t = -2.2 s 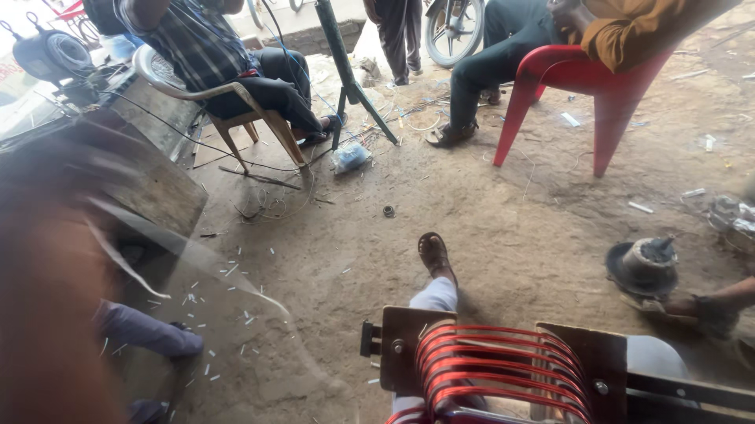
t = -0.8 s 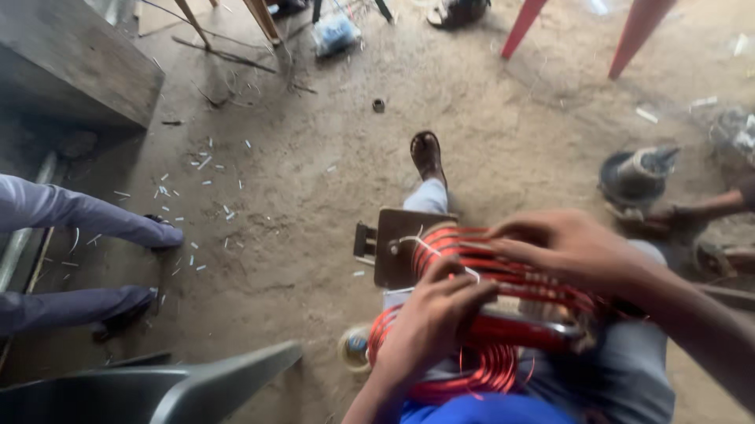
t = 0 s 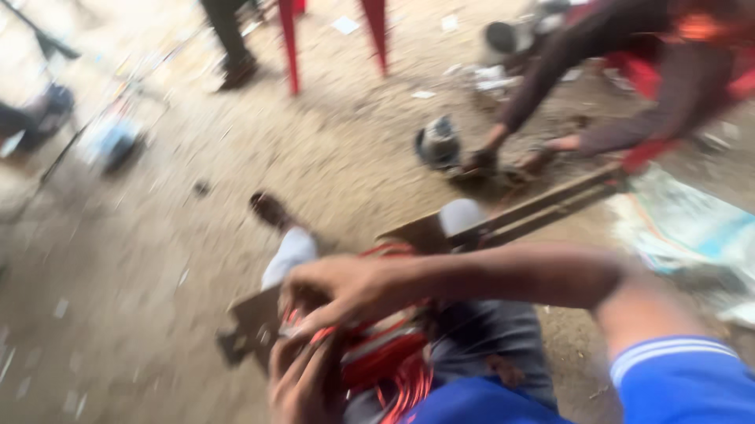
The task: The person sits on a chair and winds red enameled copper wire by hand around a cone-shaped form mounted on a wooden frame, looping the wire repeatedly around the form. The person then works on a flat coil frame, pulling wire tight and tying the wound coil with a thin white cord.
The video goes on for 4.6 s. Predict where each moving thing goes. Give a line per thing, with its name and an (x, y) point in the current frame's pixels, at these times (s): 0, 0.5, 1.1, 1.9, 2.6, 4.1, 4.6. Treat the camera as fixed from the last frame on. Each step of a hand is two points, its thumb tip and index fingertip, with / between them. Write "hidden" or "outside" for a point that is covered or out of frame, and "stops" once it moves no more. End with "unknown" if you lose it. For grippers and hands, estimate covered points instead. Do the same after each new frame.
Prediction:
thin white cord: (290, 331) (332, 314) (356, 282) (340, 295) (368, 263) (367, 268) (387, 277)
left hand: (340, 356)/(338, 329) (329, 345)/(327, 331) (334, 350)/(321, 330) (333, 357)/(323, 340) (349, 354)/(349, 329) (376, 360)/(356, 335) (368, 341)/(354, 336)
right hand: (305, 335)/(299, 316) (334, 278)/(324, 276) (379, 315)/(373, 309) (391, 307)/(379, 306) (483, 158)/(458, 164) (420, 367)/(394, 352) (481, 370)/(467, 351)

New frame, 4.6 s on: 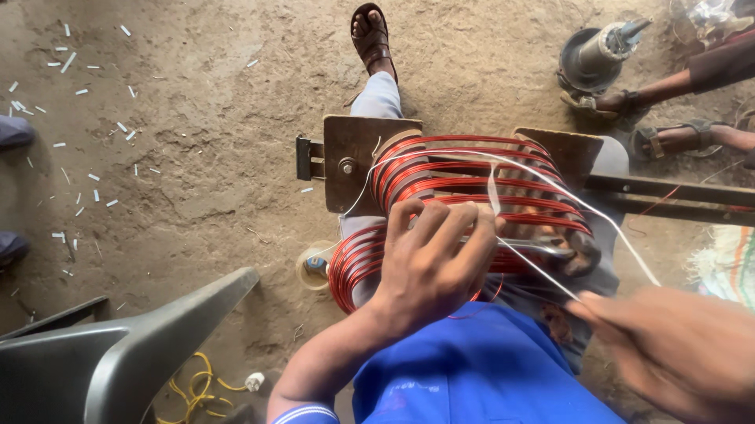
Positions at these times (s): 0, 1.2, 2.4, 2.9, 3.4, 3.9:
thin white cord: (531, 172) (511, 177) (460, 150) (477, 169) (481, 153) (461, 153)
wooden winding frame with red wire coil: (478, 194) (479, 195) (508, 199) (522, 193) (534, 194) (508, 195)
left hand: (496, 228)/(486, 215) (478, 238)/(487, 207) (478, 255)/(518, 233) (453, 187)/(459, 181) (462, 180)/(461, 164) (461, 230)/(467, 218)
right hand: (580, 317)/(582, 294) (566, 199)/(557, 189) (496, 200)/(491, 205) (498, 204)/(500, 190) (496, 208)/(489, 203) (488, 196)/(484, 194)

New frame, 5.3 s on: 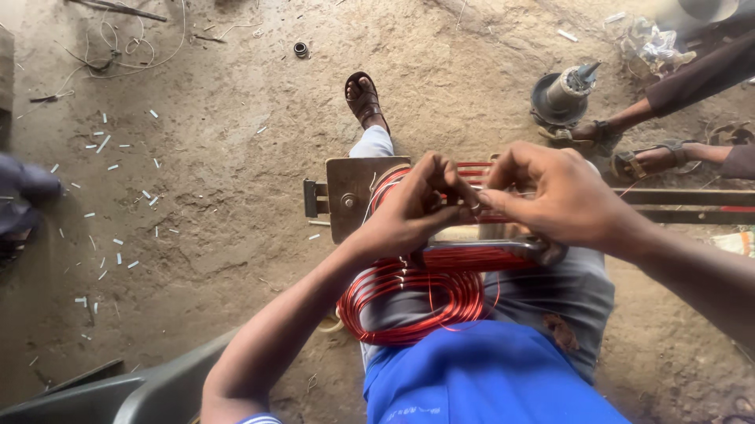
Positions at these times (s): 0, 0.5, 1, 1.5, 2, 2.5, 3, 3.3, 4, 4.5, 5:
thin white cord: (474, 191) (473, 201) (473, 200) (469, 196) (498, 207) (503, 218) (508, 211) (484, 203) (480, 207) (489, 202) (467, 198)
left hand: (462, 209)/(455, 182) (456, 204)/(443, 179) (461, 201)/(447, 180) (475, 237)/(470, 217) (461, 207)/(446, 208) (470, 250)/(467, 245) (468, 215)/(463, 210) (468, 225)/(468, 211) (477, 252)/(452, 219) (463, 254)/(467, 239) (456, 246)/(466, 230)
right hand: (488, 198)/(492, 191) (493, 206)/(479, 193) (489, 213)/(481, 195) (489, 217)/(483, 222) (529, 326)/(544, 315) (527, 298)/(552, 308) (498, 324)/(513, 314) (493, 260)/(494, 236) (480, 213)/(486, 203) (493, 296)/(493, 280) (500, 243)/(478, 225)

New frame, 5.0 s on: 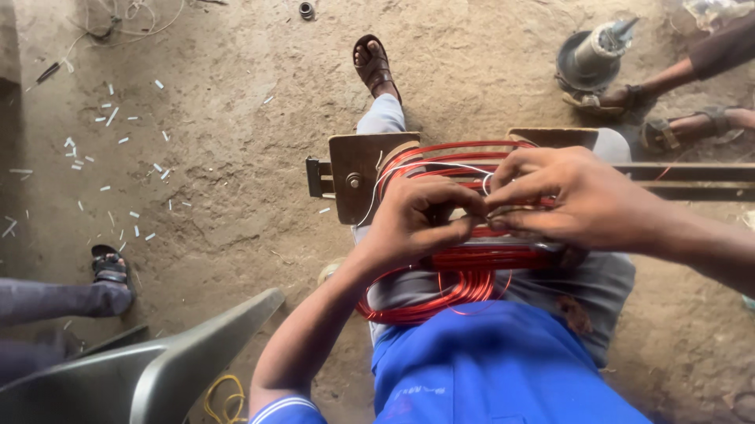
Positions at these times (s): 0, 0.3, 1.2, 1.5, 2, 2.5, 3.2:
thin white cord: (481, 174) (481, 175) (480, 181) (481, 180) (482, 179) (480, 133) (446, 47)
wooden winding frame with red wire coil: (474, 198) (474, 198) (474, 198) (474, 198) (474, 198) (481, 167) (462, 130)
left hand: (467, 225)/(479, 209) (466, 221)/(473, 205) (469, 219)/(467, 208) (472, 221)/(457, 218) (481, 268)/(457, 256) (474, 141)/(451, 136) (699, 328)/outside
right hand: (515, 223)/(492, 203) (500, 220)/(488, 205) (488, 216)/(492, 212) (487, 211)/(495, 206) (494, 202)/(511, 197) (475, 129)/(470, 110) (459, 43)/(471, 46)

